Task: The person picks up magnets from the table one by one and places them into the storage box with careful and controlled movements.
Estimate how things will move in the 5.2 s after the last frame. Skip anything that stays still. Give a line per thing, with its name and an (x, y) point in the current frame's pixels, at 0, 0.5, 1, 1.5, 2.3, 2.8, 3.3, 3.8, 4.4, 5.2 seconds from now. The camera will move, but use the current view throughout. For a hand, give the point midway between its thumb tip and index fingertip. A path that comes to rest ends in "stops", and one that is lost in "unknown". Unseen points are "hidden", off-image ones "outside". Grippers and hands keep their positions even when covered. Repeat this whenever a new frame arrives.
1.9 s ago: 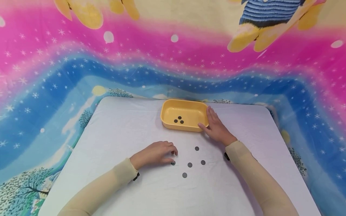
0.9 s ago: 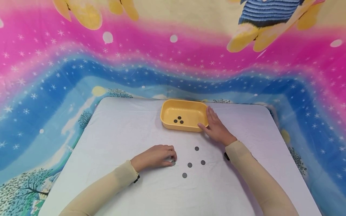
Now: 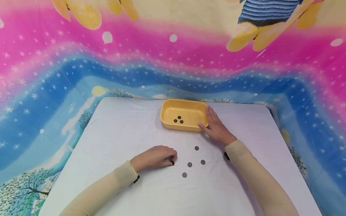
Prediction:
dark round magnet: (173, 163) (174, 162) (174, 158) (174, 149) (173, 129) (174, 120) (176, 116) (177, 114) (179, 112) (181, 113)
left hand: (174, 164) (175, 163) (175, 159) (175, 150) (175, 129) (176, 121) (177, 116) (178, 114) (180, 112) (182, 112)

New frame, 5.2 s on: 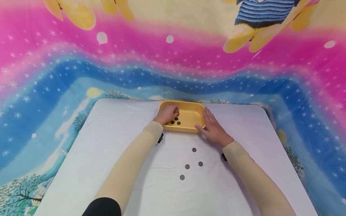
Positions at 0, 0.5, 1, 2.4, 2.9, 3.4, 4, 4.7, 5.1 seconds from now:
left hand: (179, 114) (180, 114) (179, 113) (179, 122) (172, 118) (166, 112) stops

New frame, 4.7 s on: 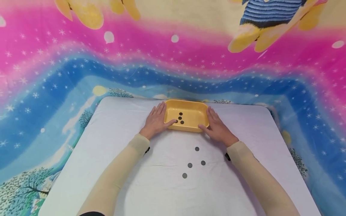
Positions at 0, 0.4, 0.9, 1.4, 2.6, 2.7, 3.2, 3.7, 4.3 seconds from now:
dark round magnet: (197, 149) (197, 149) (197, 149) (197, 149) (197, 149) (197, 149) (197, 150) (196, 151) (194, 139)
right hand: (206, 118) (207, 123) (203, 137) (199, 147) (199, 150) (199, 151) (199, 150) (198, 152) (197, 140)

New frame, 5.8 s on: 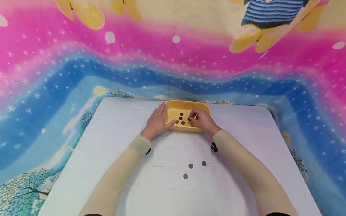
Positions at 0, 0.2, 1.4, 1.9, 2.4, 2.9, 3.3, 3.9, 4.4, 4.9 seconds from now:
right hand: (191, 119) (191, 119) (191, 119) (190, 118) (190, 116) (195, 122) (200, 136) (202, 154) (205, 162) (206, 164)

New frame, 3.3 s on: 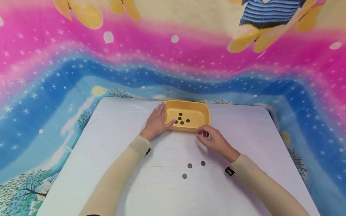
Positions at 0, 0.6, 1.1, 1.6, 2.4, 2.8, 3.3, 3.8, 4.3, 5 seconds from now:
dark round magnet: (203, 163) (203, 163) (203, 163) (203, 163) (203, 162) (202, 162) (201, 162) (199, 156) (200, 143) (197, 126)
right hand: (198, 135) (201, 153) (203, 161) (205, 164) (205, 164) (205, 164) (204, 163) (202, 158) (203, 145) (200, 128)

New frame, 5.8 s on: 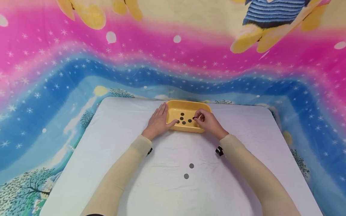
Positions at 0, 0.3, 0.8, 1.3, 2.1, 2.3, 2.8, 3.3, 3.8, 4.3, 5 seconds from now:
right hand: (197, 119) (196, 117) (193, 115) (193, 115) (193, 116) (194, 116) (194, 116) (193, 114) (193, 117) (197, 123) (197, 144)

